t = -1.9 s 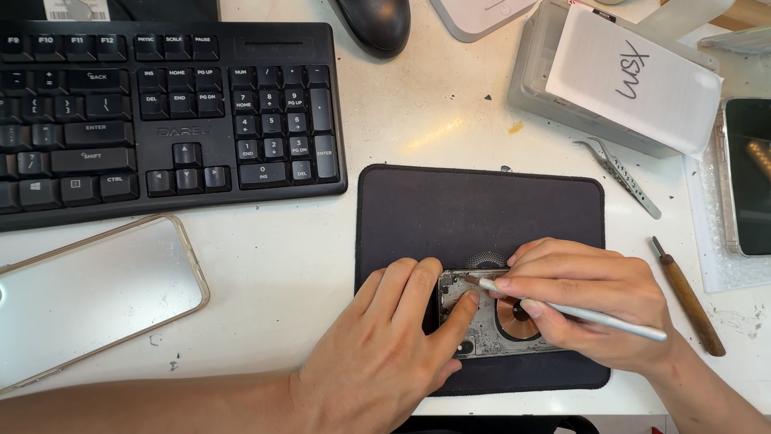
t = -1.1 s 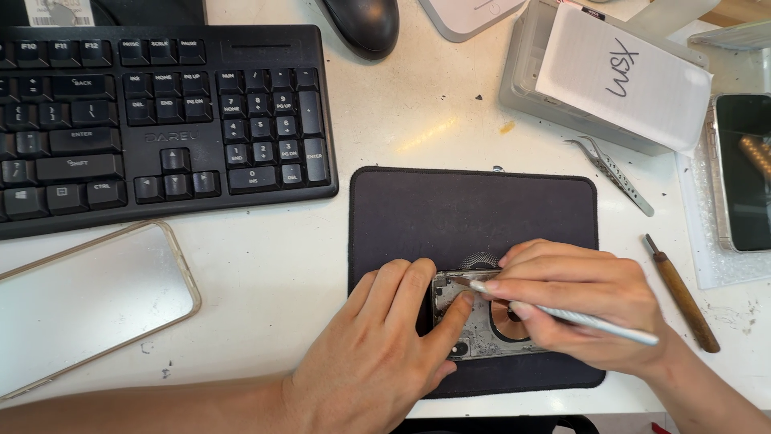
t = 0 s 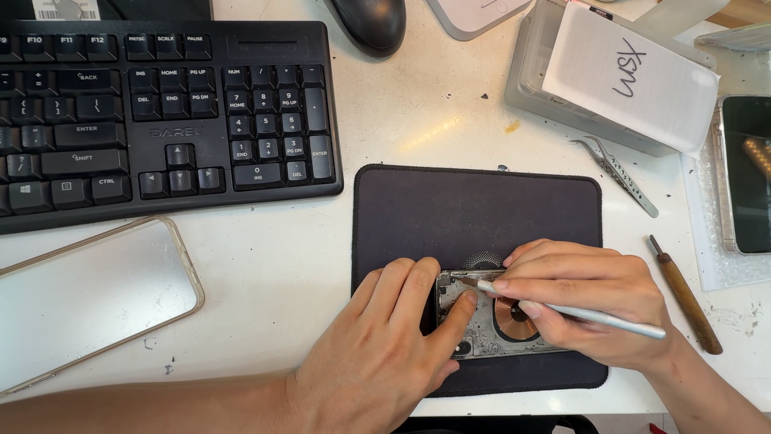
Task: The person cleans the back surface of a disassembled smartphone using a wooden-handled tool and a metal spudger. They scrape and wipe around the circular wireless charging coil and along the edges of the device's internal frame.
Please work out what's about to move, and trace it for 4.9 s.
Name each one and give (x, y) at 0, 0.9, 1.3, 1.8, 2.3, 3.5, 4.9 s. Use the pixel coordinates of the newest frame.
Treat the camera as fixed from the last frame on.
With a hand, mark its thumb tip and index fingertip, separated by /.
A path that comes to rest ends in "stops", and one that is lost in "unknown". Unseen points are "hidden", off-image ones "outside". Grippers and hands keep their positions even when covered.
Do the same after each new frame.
silver metal craft knife: (563, 310) (563, 313) (559, 314) (554, 323) (553, 324) (587, 314) (580, 307)
right hand: (520, 303)/(506, 285) (518, 304)/(506, 285) (516, 304)/(502, 286) (510, 310)/(494, 290) (510, 314)/(497, 292) (541, 299)/(529, 283) (535, 299)/(522, 279)

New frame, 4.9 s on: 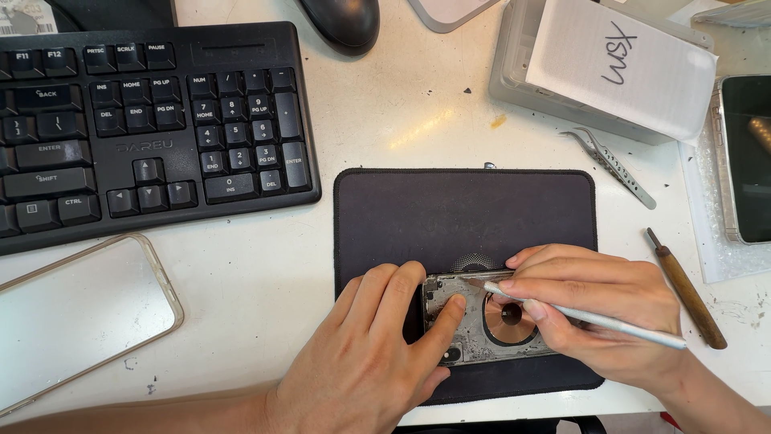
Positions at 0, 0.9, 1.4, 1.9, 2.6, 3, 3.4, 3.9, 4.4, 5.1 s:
silver metal craft knife: (572, 313) (572, 323) (570, 323) (565, 323) (569, 331) (566, 327) (571, 330) (570, 328) stops

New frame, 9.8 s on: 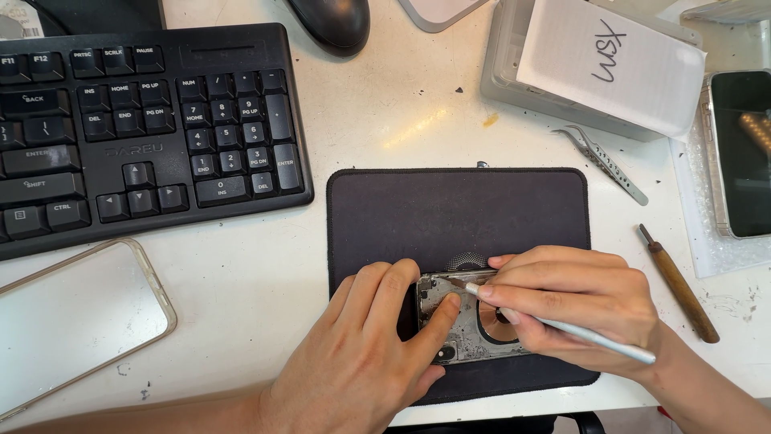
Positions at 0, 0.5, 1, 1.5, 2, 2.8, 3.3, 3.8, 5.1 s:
silver metal craft knife: (548, 322) (556, 321) (556, 321) (559, 320) (550, 319) (561, 314) (563, 315) (556, 311) (553, 303)

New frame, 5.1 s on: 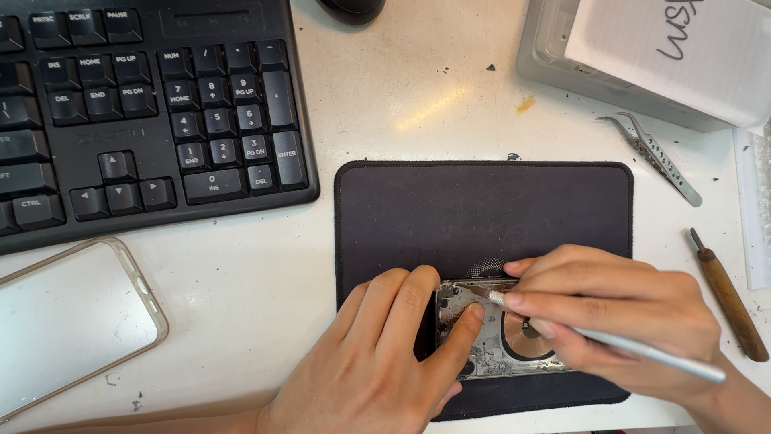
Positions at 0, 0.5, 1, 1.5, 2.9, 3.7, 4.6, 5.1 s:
silver metal craft knife: (596, 336) (585, 329) (580, 336) (584, 337) (731, 340) (744, 325) (707, 312) (690, 347)
disassembled smartphone with copper charging coil: (526, 327) (525, 325) (525, 327) (525, 327) (535, 323) (527, 325) (511, 343) (509, 346)
left hand: (463, 401)/(474, 322) (464, 397)/(473, 320) (463, 389)/(473, 319) (465, 398)/(471, 319) (470, 391)/(476, 304) (489, 396)/(496, 317) (467, 350)/(491, 331) (462, 342)/(491, 318)
right hand: (526, 320)/(511, 294) (526, 323)/(510, 295) (526, 325)/(509, 296) (524, 321)/(509, 295) (659, 315)/(652, 290) (675, 319)/(664, 303) (652, 298)/(639, 311) (611, 358)/(621, 342)

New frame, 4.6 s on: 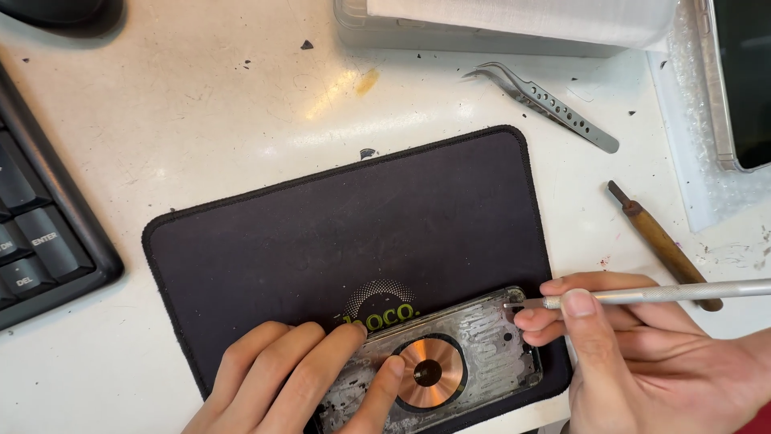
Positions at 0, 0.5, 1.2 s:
silver metal craft knife: (643, 294) (642, 309) (637, 319)
left hand: (380, 390)/(399, 367) (375, 380)/(400, 349) (379, 384)/(402, 349)
right hand: (581, 286)/(571, 300) (562, 334)/(572, 312) (558, 317)/(574, 313)

